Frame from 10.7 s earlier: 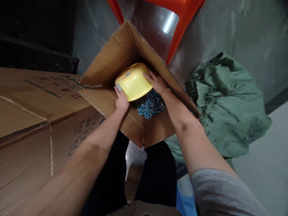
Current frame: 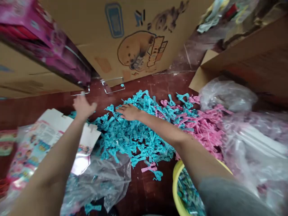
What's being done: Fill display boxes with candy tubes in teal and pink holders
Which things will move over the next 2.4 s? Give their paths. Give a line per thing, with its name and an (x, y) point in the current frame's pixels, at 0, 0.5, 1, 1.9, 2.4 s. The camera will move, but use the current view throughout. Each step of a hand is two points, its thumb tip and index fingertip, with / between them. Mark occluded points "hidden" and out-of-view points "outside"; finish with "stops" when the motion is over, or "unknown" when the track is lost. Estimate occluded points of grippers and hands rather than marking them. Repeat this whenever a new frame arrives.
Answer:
translucent plastic bag: (227, 96) (227, 96) (220, 91) (242, 83) (228, 106)
left hand: (100, 101)/(90, 91) (130, 114)/(119, 100) (163, 170)/(155, 155) (196, 159)/(183, 145) (216, 144)/(197, 132)
right hand: (119, 117)/(114, 112) (209, 118)/(213, 108) (231, 100)/(244, 94) (283, 103)/(275, 90) (275, 114)/(268, 103)

